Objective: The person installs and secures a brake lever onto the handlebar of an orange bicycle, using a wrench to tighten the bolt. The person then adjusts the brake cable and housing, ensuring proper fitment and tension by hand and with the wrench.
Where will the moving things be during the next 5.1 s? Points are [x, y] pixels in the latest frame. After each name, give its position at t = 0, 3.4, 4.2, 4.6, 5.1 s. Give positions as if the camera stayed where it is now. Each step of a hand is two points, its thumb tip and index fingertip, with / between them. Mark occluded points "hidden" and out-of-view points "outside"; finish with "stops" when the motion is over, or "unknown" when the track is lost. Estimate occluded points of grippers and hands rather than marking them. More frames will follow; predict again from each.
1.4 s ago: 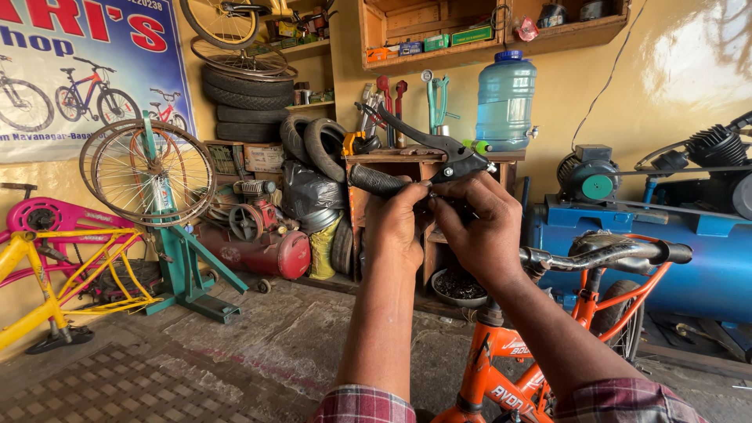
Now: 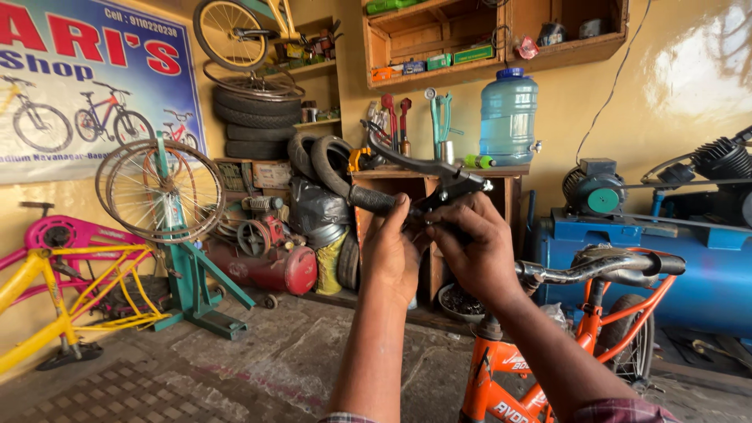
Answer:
orange bicycle: [523, 358] [513, 374] [516, 386] [542, 395] outside
black brake lever: [444, 179] [418, 260] [454, 260] [467, 260] [521, 253]
small steel wrench: hidden outside [504, 283] [561, 271] [708, 315]
left hand: [406, 203]/[406, 195] [421, 284]/[404, 263] [466, 279]/[440, 247] [481, 284]/[458, 247] [519, 312]/[517, 231]
right hand: [434, 231]/[438, 219] outside [494, 270]/[484, 267] [544, 257]/[546, 255] [691, 296]/[684, 288]

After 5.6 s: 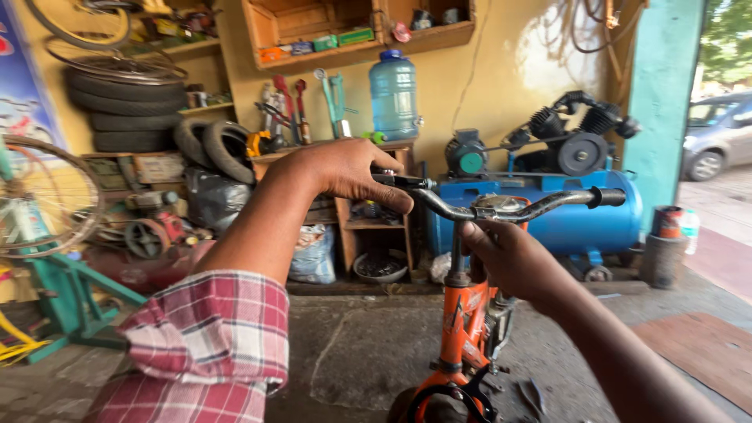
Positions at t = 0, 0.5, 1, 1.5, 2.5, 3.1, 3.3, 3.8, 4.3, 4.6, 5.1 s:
orange bicycle: [468, 308] [475, 281] [491, 273] [492, 269] [478, 277] [485, 266] [488, 271] [484, 277] [484, 278] [479, 283] [476, 284]
black brake lever: [399, 180] [393, 189] [395, 208] [396, 210] [390, 191] [386, 191] [397, 188] [402, 189] stops
small steel wrench: [493, 217] [435, 220] [439, 230] [425, 240] [389, 261] [426, 221] [429, 215] [418, 218] [429, 208] [416, 206] [352, 224]
left hand: [407, 209]/[402, 182] [399, 198]/[393, 187] [389, 234]/[392, 188] [389, 234]/[387, 171] [384, 213]/[389, 180] [363, 210]/[392, 170] [365, 204]/[402, 168] [367, 202]/[406, 169] [372, 203]/[406, 168] stops
right hand: [466, 223]/[473, 252] [418, 206]/[415, 203] [423, 222]/[427, 204] [424, 229]/[425, 223] [389, 272]/[395, 281] [423, 222]/[417, 219] [426, 219]/[423, 212] [413, 226]/[413, 216] [443, 205]/[429, 200] [434, 205]/[416, 203] [376, 203]/[340, 205]

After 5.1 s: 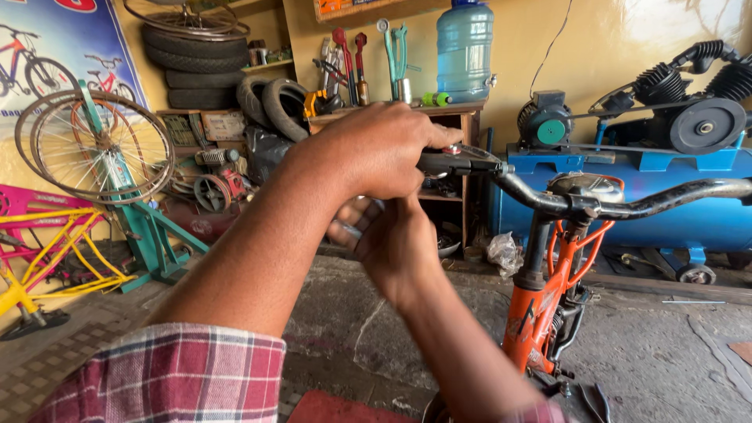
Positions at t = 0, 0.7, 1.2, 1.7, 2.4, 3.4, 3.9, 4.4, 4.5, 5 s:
orange bicycle: [538, 303] [570, 285] [543, 305] [539, 307] [558, 291] [552, 301] [540, 306] [537, 307] [537, 307] [547, 301]
small steel wrench: [378, 204] [491, 191] [478, 194] [482, 195] [489, 198] [440, 224] [416, 216] [401, 208] [393, 202] [430, 213]
left hand: [408, 179]/[458, 142] [439, 180]/[465, 142] [446, 179]/[467, 146] [430, 175]/[469, 140] [438, 175]/[470, 135] [414, 174]/[468, 137] [408, 182]/[470, 139] [408, 179]/[468, 136] [405, 179]/[468, 137] [412, 187]/[468, 138]
right hand: [411, 180]/[365, 179] [557, 202]/[524, 195] [525, 203]/[498, 192] [415, 170]/[378, 168] [555, 227]/[531, 220] [451, 206]/[439, 182] [438, 194]/[427, 175] [426, 185]/[421, 162] [424, 186]/[419, 167] [452, 190]/[436, 188]

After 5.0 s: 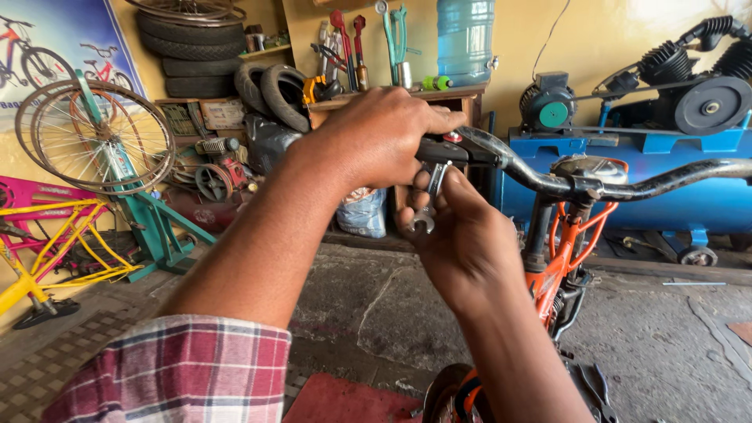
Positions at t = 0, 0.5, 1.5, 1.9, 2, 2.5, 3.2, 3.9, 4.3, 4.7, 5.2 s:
orange bicycle: [550, 282] [576, 247] [550, 283] [583, 247] [584, 246] [552, 279] [567, 262] [593, 248] [599, 245] [595, 245] [566, 273]
black brake lever: [451, 152] [466, 140] [468, 142] [473, 141] [470, 143] [479, 145] [466, 145] [462, 148] [457, 144] stops
small steel wrench: [431, 195] [495, 173] [427, 182] [491, 184] [496, 181] [486, 185] [470, 190] [501, 189] [495, 180] [494, 181] [466, 169]
left hand: [413, 169]/[470, 118] [419, 149]/[472, 114] [422, 151]/[472, 115] [446, 158]/[476, 115] [453, 164]/[479, 112] [442, 152]/[484, 112] [439, 160]/[476, 120] [428, 168]/[479, 117] [422, 160]/[472, 122] [395, 153]/[464, 114] [417, 160]/[469, 122]
right hand: [453, 171]/[437, 169] [538, 192]/[528, 183] [419, 194]/[401, 178] [529, 208]/[517, 190] [549, 203]/[532, 186] [432, 107]/[397, 110] [496, 207]/[487, 185] [519, 208]/[516, 195] [538, 198]/[524, 188] [535, 191]/[518, 184] [505, 167]/[480, 164]

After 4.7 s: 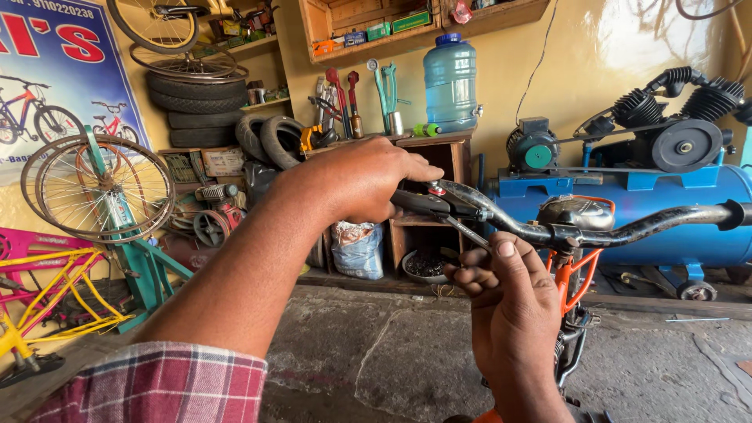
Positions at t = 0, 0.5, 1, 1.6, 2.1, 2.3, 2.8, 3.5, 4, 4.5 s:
orange bicycle: [566, 294] [544, 321] [535, 323] [543, 318] [541, 316] [541, 319] [535, 323] [537, 328] stops
black brake lever: [435, 203] [439, 201] [443, 200] [438, 201] [438, 201] [441, 200] [443, 199] [441, 205] [445, 201] [452, 201]
small steel wrench: [472, 235] [451, 220] [355, 233] [469, 228] [445, 230] [434, 230] [402, 233] [464, 222] hidden hidden
left hand: [382, 212]/[443, 177] [402, 217]/[448, 183] [392, 210]/[446, 178] [403, 215]/[446, 185] [394, 206]/[448, 175] [385, 204]/[447, 175] [398, 207]/[452, 178] [408, 201]/[448, 180] [402, 198]/[454, 175] [415, 195]/[457, 174]
right hand: [509, 245]/[494, 238] [486, 218]/[463, 216] [386, 205]/[344, 218] [518, 241]/[480, 252] [419, 168]/[385, 167] [409, 172]/[367, 175] [405, 227]/[368, 262] [490, 224]/[475, 217] [362, 192]/[332, 189] [439, 241]/[434, 251]

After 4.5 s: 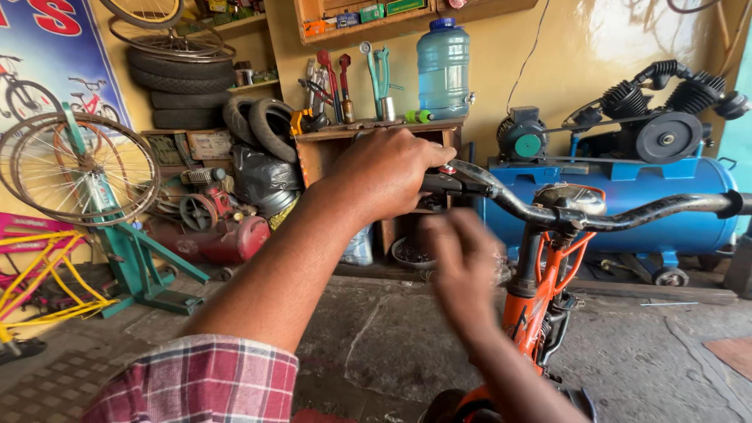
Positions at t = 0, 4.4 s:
orange bicycle: [531, 308] [449, 379]
left hand: [411, 176]/[453, 156] [319, 286]/[318, 283]
right hand: [435, 223]/[430, 232] [421, 261]/[421, 243]

